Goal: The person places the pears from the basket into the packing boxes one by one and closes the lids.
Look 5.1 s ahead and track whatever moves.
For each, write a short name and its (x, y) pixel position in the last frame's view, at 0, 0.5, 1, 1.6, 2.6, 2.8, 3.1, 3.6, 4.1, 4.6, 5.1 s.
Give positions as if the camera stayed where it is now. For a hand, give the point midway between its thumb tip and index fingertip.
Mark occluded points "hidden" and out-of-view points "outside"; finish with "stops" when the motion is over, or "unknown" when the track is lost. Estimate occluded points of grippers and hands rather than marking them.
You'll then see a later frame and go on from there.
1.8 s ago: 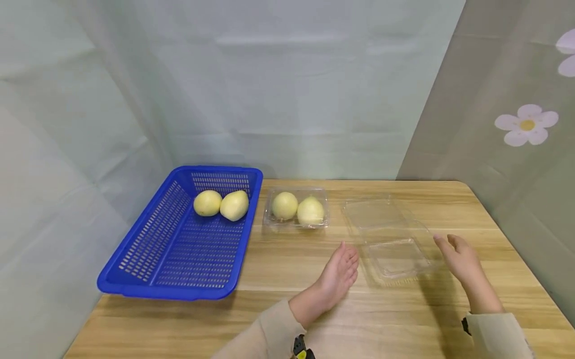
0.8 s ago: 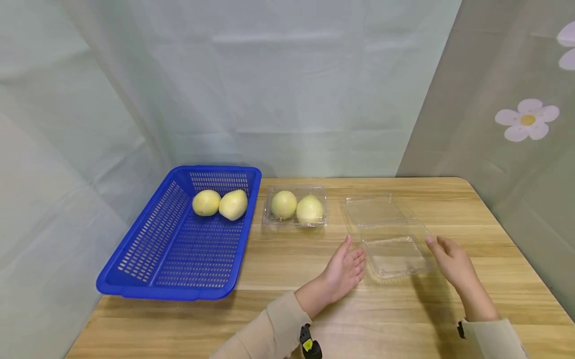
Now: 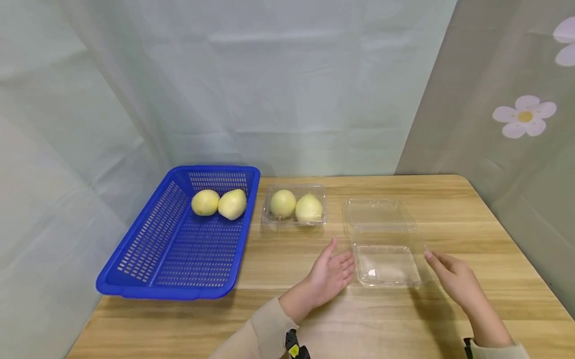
open clear plastic clamshell box: (383, 244) (378, 250) (372, 258) stops
left hand: (333, 247) (323, 251) (316, 259) unknown
right hand: (421, 254) (413, 265) (408, 272) (404, 277) (401, 277) (401, 278) (403, 278) (405, 277) (406, 275) (404, 275) (408, 280)

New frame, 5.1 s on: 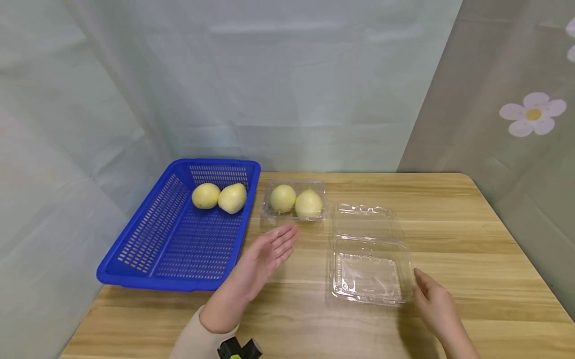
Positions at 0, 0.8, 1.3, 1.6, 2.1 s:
left hand: (274, 229) (245, 213) (236, 202) (232, 196) unknown

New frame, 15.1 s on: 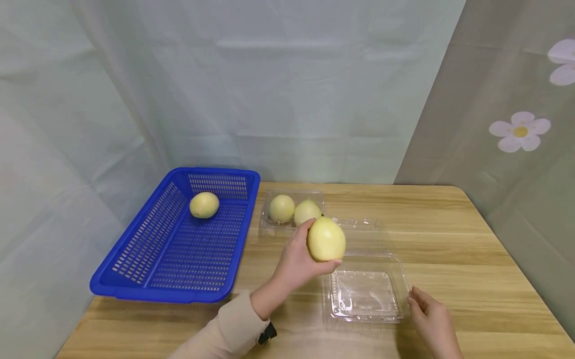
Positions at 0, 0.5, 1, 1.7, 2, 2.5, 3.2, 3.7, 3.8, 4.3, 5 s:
large pale yellow pear: (326, 240) (336, 249) (343, 261) (361, 277) (366, 280) (374, 281) (381, 285) (385, 288) (384, 288) (385, 290) (378, 292)
left hand: (318, 241) (329, 250) (337, 263) (355, 279) (361, 282) (369, 284) (380, 292) (385, 297) (385, 298) (386, 298) (379, 290)

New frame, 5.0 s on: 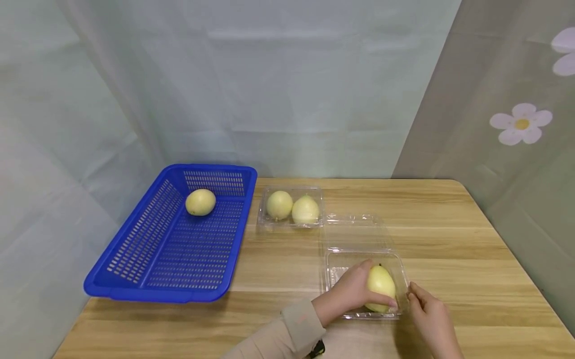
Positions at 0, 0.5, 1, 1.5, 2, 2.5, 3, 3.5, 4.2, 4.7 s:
large pale yellow pear: (378, 288) (364, 286) stops
left hand: (378, 286) (373, 278) (372, 271) (367, 259) (352, 242) (344, 230) (329, 216) (317, 210) (293, 209) unknown

